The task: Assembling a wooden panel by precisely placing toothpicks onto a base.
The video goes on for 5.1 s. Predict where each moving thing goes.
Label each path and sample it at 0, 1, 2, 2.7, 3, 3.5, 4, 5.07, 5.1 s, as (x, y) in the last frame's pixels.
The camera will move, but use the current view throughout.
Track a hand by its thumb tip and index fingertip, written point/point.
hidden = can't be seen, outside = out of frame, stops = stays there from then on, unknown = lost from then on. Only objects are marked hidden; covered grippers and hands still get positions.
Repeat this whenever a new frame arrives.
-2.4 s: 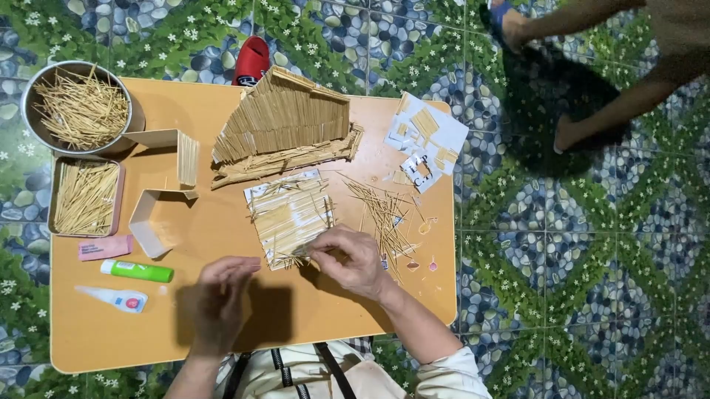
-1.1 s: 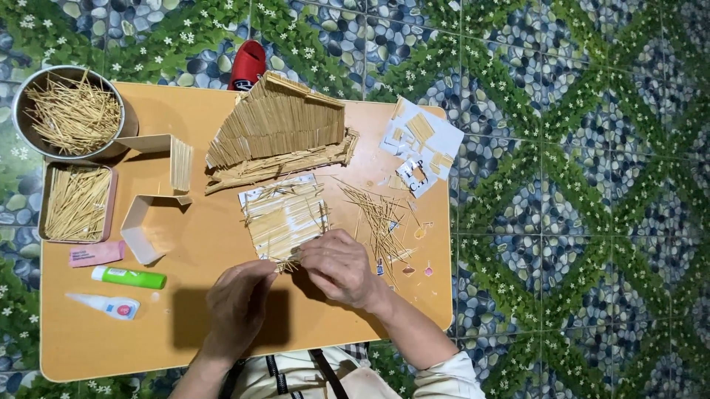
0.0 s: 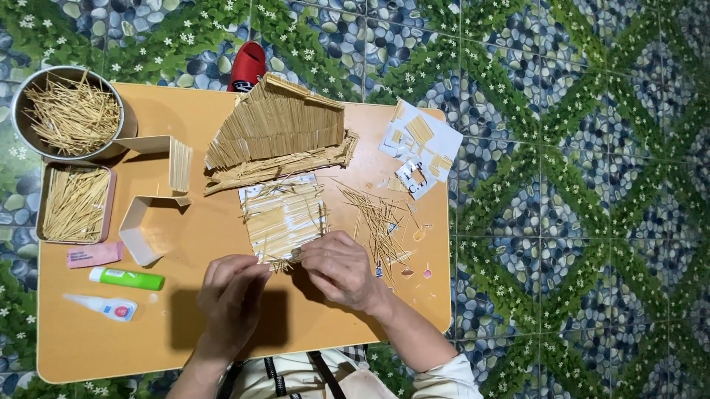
left hand: (264, 272)/(266, 269) (271, 271)/(271, 266) (262, 267)/(265, 257) (267, 281)/(259, 266) (266, 279)/(258, 265) (268, 279)/(258, 264) (269, 282)/(255, 270) (322, 303)/(330, 286) (326, 302)/(334, 286)
right hand: (306, 265)/(304, 266) (299, 270)/(297, 269) (295, 271)/(291, 270) (289, 265)/(287, 267) (284, 267)/(285, 266) (282, 263)/(275, 258) (327, 264)/(328, 263) (367, 252)/(372, 249) (363, 251)/(368, 248)

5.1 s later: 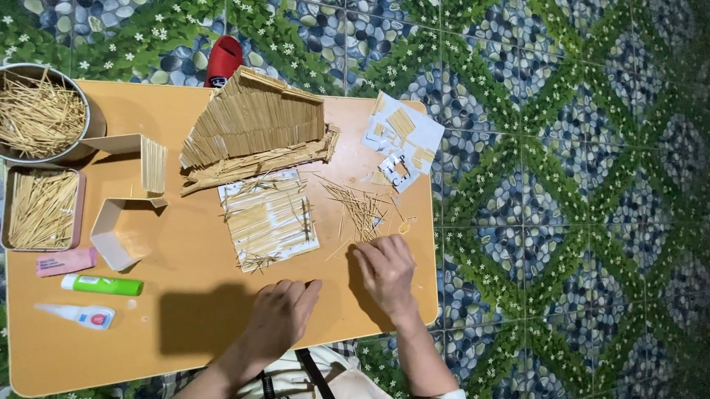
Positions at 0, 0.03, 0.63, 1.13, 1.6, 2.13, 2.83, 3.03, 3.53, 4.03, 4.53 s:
thin wooden toothpick: hidden hidden (333, 222) (309, 288) (288, 298) (282, 299) (269, 262) stops
left hand: (310, 299)/(318, 282) (314, 298)/(321, 282) (314, 292)/(318, 278) (306, 292)/(315, 297) (289, 308)/(293, 300) (279, 310)/(282, 298) (257, 298)/(254, 287) stops
right hand: (353, 247)/(358, 243) (349, 245)/(354, 242) (350, 228)/(350, 234) (313, 286)/(314, 292) (292, 300)/(291, 299) (283, 300)/(287, 299) (280, 262)/(281, 263) (277, 258)/(276, 259) (278, 260)/(278, 261) (275, 262)/(276, 262) (279, 266)/(279, 266)

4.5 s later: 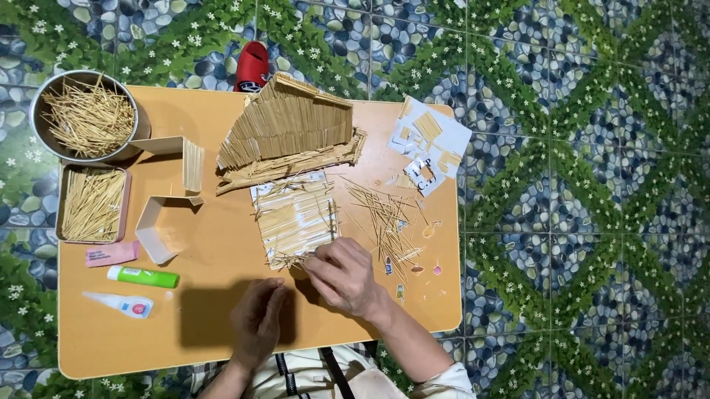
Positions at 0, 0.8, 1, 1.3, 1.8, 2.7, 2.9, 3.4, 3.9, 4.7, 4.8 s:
left hand: (283, 292)/(282, 285) (289, 295)/(293, 289) (296, 302)/(299, 293) (298, 302)/(301, 292) (297, 299)/(299, 289) (269, 290)/(273, 284) (269, 291)/(273, 284) (290, 302)/(294, 293) (277, 292)/(275, 281) (270, 291)/(265, 279) (271, 291)/(265, 278)
right hand: (307, 264)/(307, 264) (313, 272)/(313, 271) (303, 295)/(303, 293) (307, 291)/(309, 294) (321, 285)/(314, 289) (301, 253)/(299, 255) (297, 254)/(296, 253) (307, 294)/(303, 294) (311, 277)/(312, 277) (297, 253)/(297, 250) (298, 253)/(297, 250)

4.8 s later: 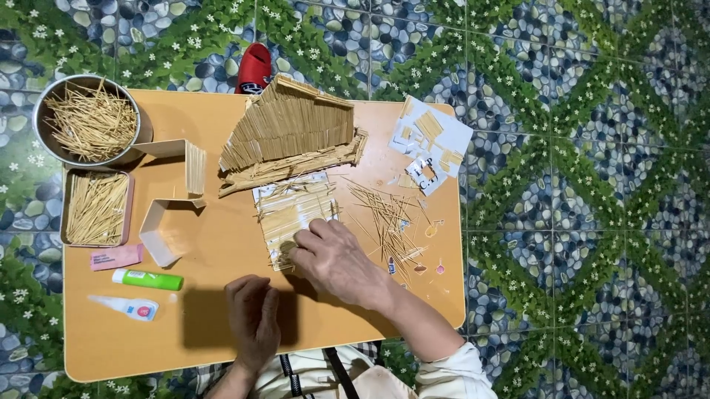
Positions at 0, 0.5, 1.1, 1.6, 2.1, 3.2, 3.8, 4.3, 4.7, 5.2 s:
thin wooden toothpick: hidden hidden hidden hidden hidden (369, 254) (298, 289) (286, 268) (289, 262) (290, 260)
left hand: (272, 293)/(266, 280) (276, 295)/(273, 286) (279, 294)/(276, 282) (279, 294)/(274, 282) (323, 308)/(327, 296) (357, 267)/(363, 253) (291, 297)/(295, 293) (278, 278)/(278, 270) (280, 272)/(280, 267) (280, 267)/(279, 261)
right hand: (298, 254)/(298, 251) (367, 245)/(369, 239) (341, 261)/(309, 244) (342, 261)/(344, 254) (390, 267)/(397, 257) (372, 264)/(376, 269) (314, 290)/(315, 298) (349, 229)/(348, 232) (357, 222)/(356, 223) (359, 216)/(357, 219)

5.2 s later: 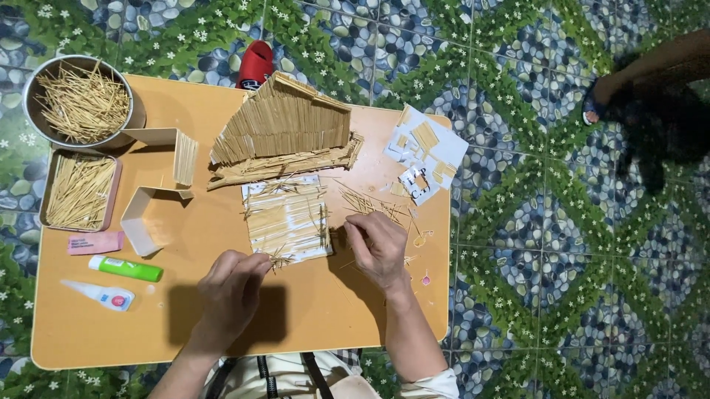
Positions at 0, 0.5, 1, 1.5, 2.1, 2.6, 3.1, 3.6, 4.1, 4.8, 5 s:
left hand: (264, 266)/(264, 259) (262, 269)/(264, 267) (264, 268)/(264, 264) (267, 265)/(265, 256) (279, 267)/(282, 261) (266, 275)/(258, 265) (266, 272)/(263, 266) (264, 274)/(263, 267) (265, 273)/(266, 269) (243, 245)/(250, 243) (246, 241)/(265, 236)
right hand: (349, 220)/(347, 222) (350, 220)/(350, 222) (332, 228)/(331, 231) (285, 247)/(289, 239) (282, 273)/(290, 263) (297, 256)/(299, 247) (301, 253)/(303, 247) stops

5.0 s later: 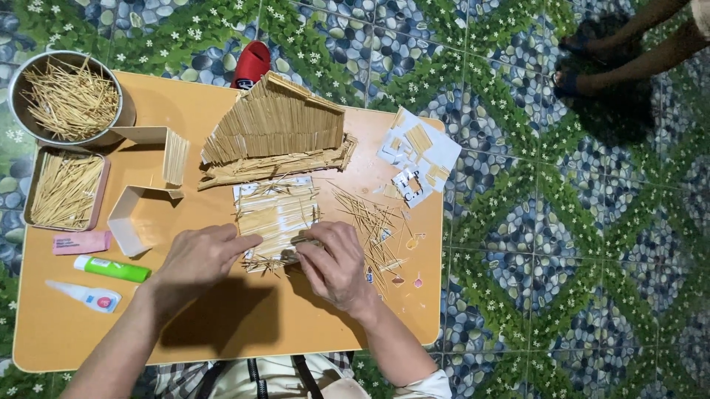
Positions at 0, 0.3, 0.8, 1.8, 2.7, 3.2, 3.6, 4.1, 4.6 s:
thin wooden toothpick: hidden hidden hidden hidden hidden hidden hidden (249, 278) (258, 289)
left hand: (240, 243)/(259, 237) (242, 235)/(257, 239) (233, 235)/(244, 241) (219, 235)/(222, 234) (245, 290)/(248, 281) (244, 284)/(237, 285) (236, 288)/(235, 285) (235, 303)/(239, 291) (237, 305)/(238, 289)
right hand: (298, 253)/(297, 251) (297, 253)/(296, 249) (297, 254)/(297, 250) (298, 252)/(297, 248) (293, 275)/(291, 274) (277, 258)/(274, 253) (270, 260)/(271, 251) (256, 269)/(265, 258) (272, 284)/(268, 278)

